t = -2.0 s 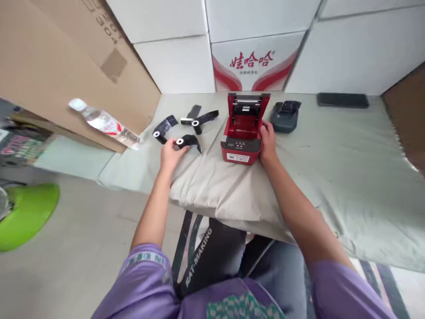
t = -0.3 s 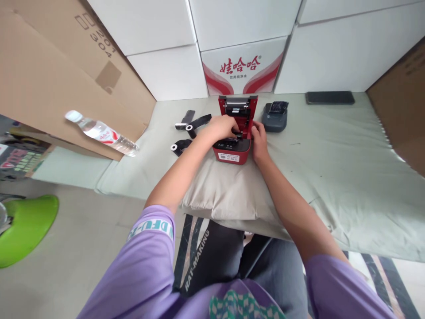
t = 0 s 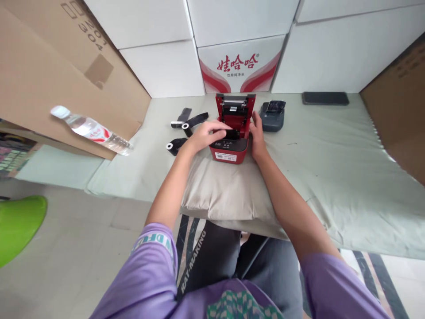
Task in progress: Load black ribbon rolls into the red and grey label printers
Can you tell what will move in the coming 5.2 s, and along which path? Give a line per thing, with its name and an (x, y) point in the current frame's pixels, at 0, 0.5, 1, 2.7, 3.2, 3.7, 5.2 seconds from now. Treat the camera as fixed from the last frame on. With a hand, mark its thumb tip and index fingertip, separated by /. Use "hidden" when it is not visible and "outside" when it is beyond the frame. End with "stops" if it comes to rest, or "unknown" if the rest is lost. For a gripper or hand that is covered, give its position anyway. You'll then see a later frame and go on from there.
red label printer: (231, 142) (233, 143) (228, 142) (231, 98) (233, 105) stops
grey label printer: (272, 117) (272, 117) (272, 117) (272, 117) (272, 117) (270, 117) (241, 143)
black ribbon roll with white core: (230, 135) (228, 140) (227, 143) (226, 93) stops
left hand: (232, 130)/(232, 134) (228, 142)/(230, 144) (213, 140)/(223, 135) (209, 94)/(215, 91) unknown

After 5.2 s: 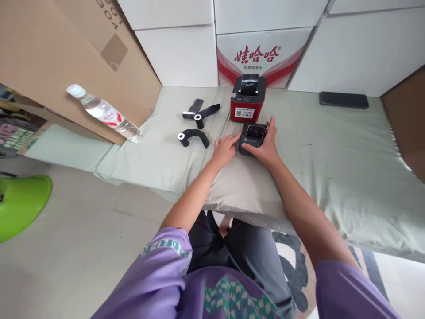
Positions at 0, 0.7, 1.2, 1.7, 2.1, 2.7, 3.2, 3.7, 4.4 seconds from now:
grey label printer: (252, 139) (251, 141) (250, 142) (250, 144) (254, 143) (246, 147) stops
thin black ribbon roll: (256, 132) (256, 132) (256, 132) (256, 132) (256, 132) (256, 132) (256, 137) (253, 133) (254, 102)
left hand: (231, 146)/(243, 134) (229, 145)/(242, 134) (229, 142)/(238, 130) (231, 140)/(241, 132) (231, 141)/(243, 133) (231, 140)/(241, 131) (235, 137)/(243, 132) (236, 137)/(244, 134) (241, 139)/(246, 131)
right hand: (239, 147)/(270, 114) (242, 144)/(275, 112) (254, 140)/(270, 111) (272, 122)/(270, 129) (280, 120)/(280, 119) (258, 132)/(269, 123) (250, 135)/(260, 133) (243, 139)/(251, 133) (250, 106)/(258, 98)

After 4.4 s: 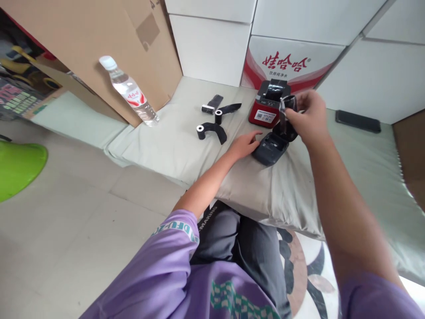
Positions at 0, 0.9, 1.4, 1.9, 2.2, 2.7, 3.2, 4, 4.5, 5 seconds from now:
grey label printer: (272, 148) (272, 148) (272, 148) (272, 148) (272, 148) (272, 148) (272, 148) (277, 158) (277, 158) (273, 147)
black ribbon roll with white core: (202, 131) (202, 131) (212, 112) (287, 139) (296, 131) (282, 145) (280, 147) (290, 142) stops
thin black ribbon roll: (288, 107) (229, 111) (230, 116) (231, 120) stops
right hand: (276, 111)/(285, 105) (227, 115)/(222, 106) (210, 115)/(213, 111) (286, 144)/(285, 137) (297, 135)/(298, 131) (281, 147)/(282, 142) (282, 142)/(281, 144) (281, 140)/(283, 134) (277, 142)/(276, 135) (253, 155)/(287, 147)

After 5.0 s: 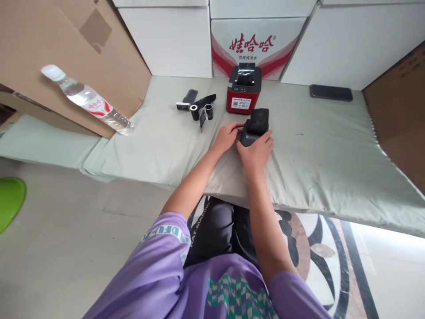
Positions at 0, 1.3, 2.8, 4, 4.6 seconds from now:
red label printer: (244, 91) (247, 94) (247, 125) stops
grey label printer: (252, 134) (296, 105) stops
black ribbon roll with white core: (246, 75) (246, 75) (246, 75) (247, 114) hidden
left hand: (235, 130)/(246, 127) (231, 85)/(239, 80) (229, 120)/(229, 112) (245, 109)/(240, 116) unknown
right hand: (237, 145)/(268, 131) (237, 95)/(258, 80) (240, 139)/(262, 119) (273, 121)/(268, 119) (271, 121)/(267, 120)

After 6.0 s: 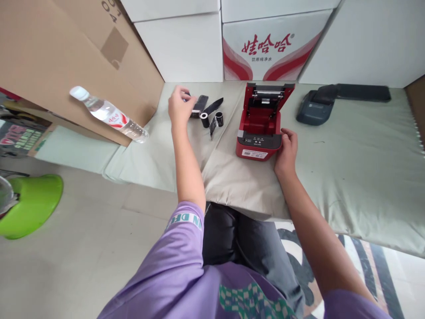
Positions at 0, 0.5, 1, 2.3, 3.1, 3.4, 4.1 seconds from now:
red label printer: (260, 131) (260, 131) (260, 131) (260, 139) (259, 136) (258, 135) (269, 91)
black ribbon roll with white core: (185, 97) (183, 106) (182, 114) stops
black ribbon roll with white core: (205, 119) (203, 102) (258, 115) (261, 129) (272, 77) stops
left hand: (194, 100)/(190, 95) (207, 105)/(201, 100) (257, 122)/(261, 116) (255, 126)/(260, 131) (249, 125)/(246, 120) (245, 125)/(250, 121) (255, 74)/(261, 80)
right hand: (284, 133)/(281, 131) (284, 132)/(280, 131) (285, 131)/(280, 132) (300, 98)/(283, 104) (272, 123)/(267, 112) (275, 132)/(272, 121) (262, 99)/(279, 78)

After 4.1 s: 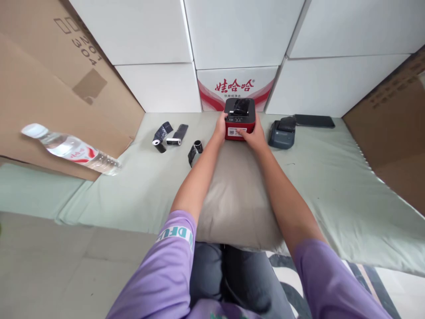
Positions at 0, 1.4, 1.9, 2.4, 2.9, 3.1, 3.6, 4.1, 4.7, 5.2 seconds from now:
grey label printer: (282, 136) (238, 165) stops
left hand: (227, 107)/(232, 111) (227, 147)/(234, 150) (221, 168)/(229, 157) (218, 173)/(227, 159) (219, 173)/(229, 159) stops
right hand: (234, 128)/(247, 110) (226, 177)/(249, 160) (231, 175)/(252, 141) (230, 175)/(255, 141) (233, 172)/(256, 141) (233, 172)/(256, 141) (232, 171)/(254, 140) (234, 167)/(254, 141) stops

